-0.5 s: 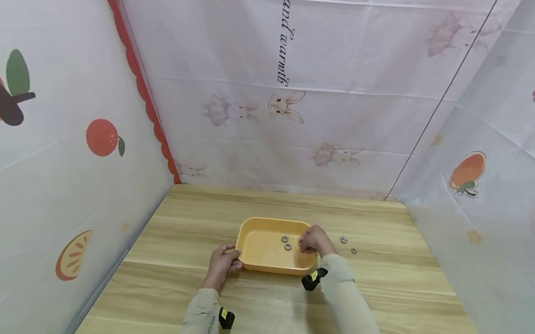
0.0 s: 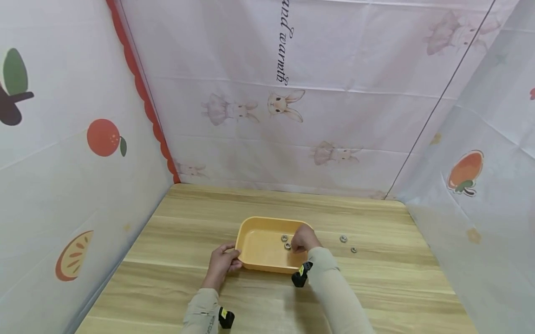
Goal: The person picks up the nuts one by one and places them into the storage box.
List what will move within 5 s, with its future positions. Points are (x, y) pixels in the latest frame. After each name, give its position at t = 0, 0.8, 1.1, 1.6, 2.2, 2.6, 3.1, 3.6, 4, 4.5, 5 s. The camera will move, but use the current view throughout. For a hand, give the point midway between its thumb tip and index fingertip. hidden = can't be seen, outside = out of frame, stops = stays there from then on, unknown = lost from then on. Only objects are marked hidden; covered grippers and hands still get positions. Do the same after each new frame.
silver hex nut: (295, 251) (285, 263) stops
right hand: (295, 245) (289, 249) (284, 247) (291, 246) (307, 245) (318, 243) (330, 245) (339, 243) (339, 237) (342, 241) (344, 239)

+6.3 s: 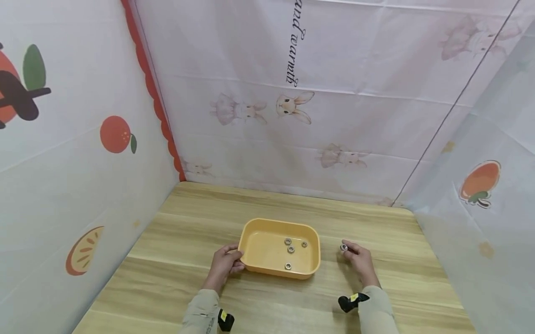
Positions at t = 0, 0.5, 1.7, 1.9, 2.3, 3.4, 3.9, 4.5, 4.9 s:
large silver hex nut: (344, 248) (346, 249) (314, 252) (310, 251) (307, 249) (275, 241) stops
right hand: (339, 246) (341, 250) (309, 255) (306, 255) (303, 254) (273, 244) (277, 238) (285, 240) (303, 244)

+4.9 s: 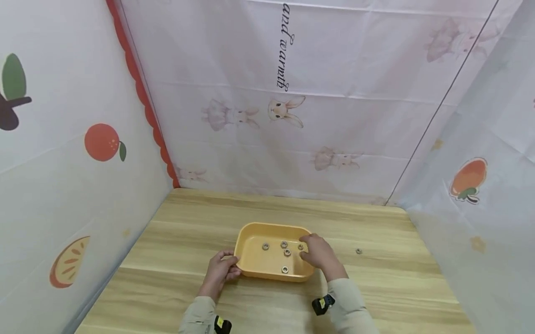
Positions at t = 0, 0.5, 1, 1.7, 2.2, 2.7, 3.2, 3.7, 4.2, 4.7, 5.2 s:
small silver hex nut: (359, 251) (359, 251) (359, 251) (359, 251) (359, 251) (359, 249) (354, 254) (345, 254) (335, 254) (318, 246) (305, 245)
right hand: (297, 247) (318, 253) (336, 260) (355, 262) (358, 256) (353, 251) (349, 255) (351, 259) (330, 251) (314, 245) (299, 244)

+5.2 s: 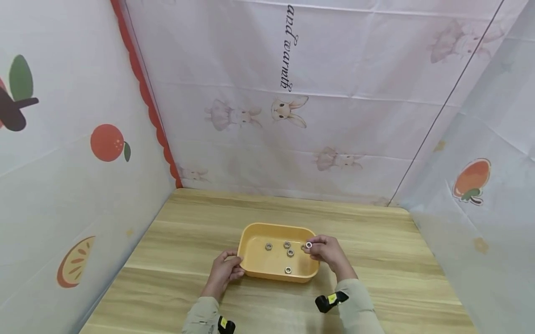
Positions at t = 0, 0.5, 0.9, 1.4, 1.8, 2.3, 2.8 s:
small silver hex nut: (308, 245) (301, 243) (295, 242) (284, 246) (280, 248) (274, 253) (274, 253)
right hand: (302, 245) (296, 243) (291, 244) (282, 249) (279, 249) (281, 249) (288, 246)

